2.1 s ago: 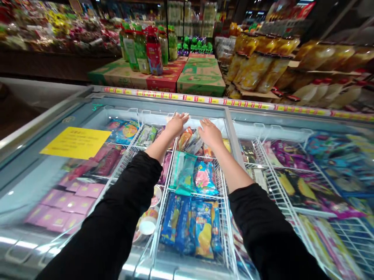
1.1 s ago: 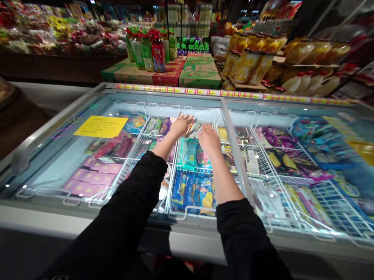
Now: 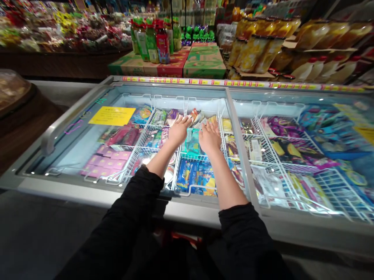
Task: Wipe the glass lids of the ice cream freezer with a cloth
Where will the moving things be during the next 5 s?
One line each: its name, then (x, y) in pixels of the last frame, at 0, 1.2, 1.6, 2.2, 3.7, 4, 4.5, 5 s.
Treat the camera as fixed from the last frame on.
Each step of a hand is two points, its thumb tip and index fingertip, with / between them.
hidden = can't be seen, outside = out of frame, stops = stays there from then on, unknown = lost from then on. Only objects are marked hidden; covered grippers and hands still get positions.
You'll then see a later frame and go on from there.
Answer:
white wiping cloth: (182, 121) (177, 135) (179, 131) (182, 133) (182, 159) (182, 184) (179, 177) (185, 177)
left hand: (183, 127)/(192, 119) (177, 142)/(189, 133) (181, 138)/(192, 130) (182, 140)/(193, 131) (178, 168)/(194, 158) (173, 194)/(194, 192) (178, 188)/(193, 182) (186, 189)/(202, 187)
right hand: (201, 131)/(202, 124) (209, 133)/(204, 123) (212, 134)/(209, 124) (210, 136)/(205, 126) (207, 174)/(201, 155) (206, 174)/(198, 155) stops

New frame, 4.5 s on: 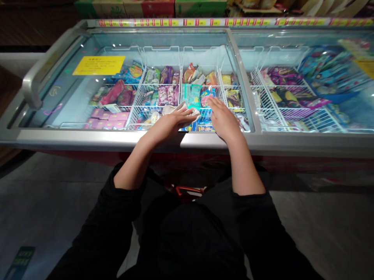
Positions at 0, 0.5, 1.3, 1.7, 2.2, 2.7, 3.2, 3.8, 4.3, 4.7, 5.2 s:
white wiping cloth: (185, 113) (191, 113) (175, 120) (177, 120) (184, 113) (175, 110) (169, 107) (167, 101) (176, 103) (181, 97) (181, 85)
left hand: (185, 123)/(199, 118) (193, 124)/(208, 121) (156, 108)/(165, 97) (152, 109)/(163, 99) (149, 110)/(159, 99) (149, 110)/(161, 99) (148, 109)/(157, 96) (147, 102)/(156, 92) (160, 81)/(168, 68) (162, 81)/(166, 70) (157, 82)/(162, 71)
right hand: (212, 113)/(203, 95) (213, 112)/(202, 96) (172, 128)/(163, 117) (177, 129)/(167, 122) (181, 124)/(171, 115) (172, 118)/(163, 111) (170, 113)/(159, 107) (166, 109)/(157, 99) (169, 112)/(161, 105) (176, 104)/(170, 94) (175, 92)/(172, 82)

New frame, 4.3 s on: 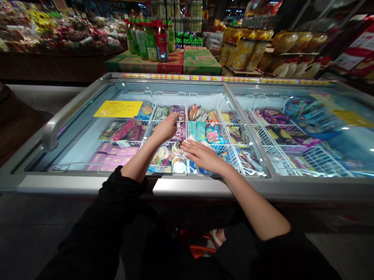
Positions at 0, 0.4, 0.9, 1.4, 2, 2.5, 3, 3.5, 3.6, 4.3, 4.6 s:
white wiping cloth: (190, 146) (195, 140) (193, 128) (188, 124) (183, 120) (192, 124) (195, 117) (192, 111) (195, 113) (194, 115) (187, 111)
left hand: (173, 124)/(180, 114) (175, 124)/(179, 115) (171, 125)/(175, 116) stops
right hand: (184, 155)/(175, 147) (190, 146)/(183, 136) (188, 134)/(184, 125) (183, 129)/(180, 120) (182, 124)/(179, 117) (185, 128)/(182, 121) (190, 122)/(190, 115) (188, 114)/(188, 109) (192, 119)/(191, 113) (189, 118)/(189, 112) (182, 115)/(181, 109)

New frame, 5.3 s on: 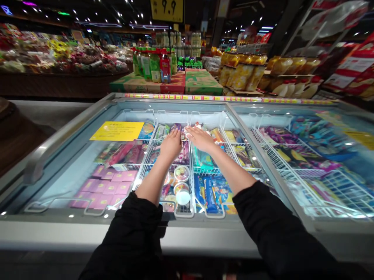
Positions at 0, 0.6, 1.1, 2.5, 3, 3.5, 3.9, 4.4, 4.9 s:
white wiping cloth: (192, 131) (188, 138) (198, 135) (195, 130) (196, 124) (187, 124) (203, 126) (189, 119) (198, 127)
right hand: (187, 135)/(185, 128) (186, 141)/(182, 134) (195, 141)/(192, 133) (193, 133)/(190, 127) (194, 125)/(194, 120) (183, 126)/(182, 121) (199, 127)/(198, 122) (187, 120)/(187, 116) (195, 128)/(195, 122)

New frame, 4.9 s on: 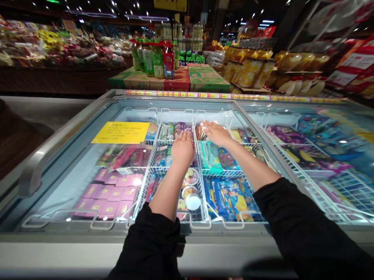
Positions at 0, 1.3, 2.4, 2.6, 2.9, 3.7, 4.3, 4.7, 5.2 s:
white wiping cloth: (206, 127) (203, 119) (207, 122) (203, 122) (203, 112) (210, 113) (201, 108) (194, 115) (207, 112)
left hand: (189, 142)/(189, 132) (188, 131)/(187, 124) (191, 125)/(190, 119) stops
right hand: (204, 128)/(202, 122) (201, 120)/(198, 116) (205, 124)/(200, 119) (199, 124)/(194, 119) (199, 115)/(197, 111) (205, 115)/(203, 111) (197, 111)/(196, 107) (192, 119)/(188, 114) (203, 115)/(201, 111)

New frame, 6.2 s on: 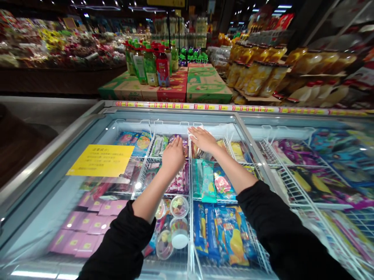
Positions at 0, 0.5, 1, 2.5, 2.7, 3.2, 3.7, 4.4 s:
white wiping cloth: (195, 132) (204, 125) (194, 122) (190, 117) (198, 117) (190, 116) (190, 118) (183, 118)
left hand: (182, 148)/(181, 138) (182, 137)/(180, 129) stops
right hand: (189, 137)/(186, 130) (200, 129)/(199, 122) (191, 124)/(190, 118) (186, 118)/(186, 113) (194, 118)/(195, 114) (187, 118)/(187, 113) (185, 120)/(185, 116) (179, 119)/(179, 114)

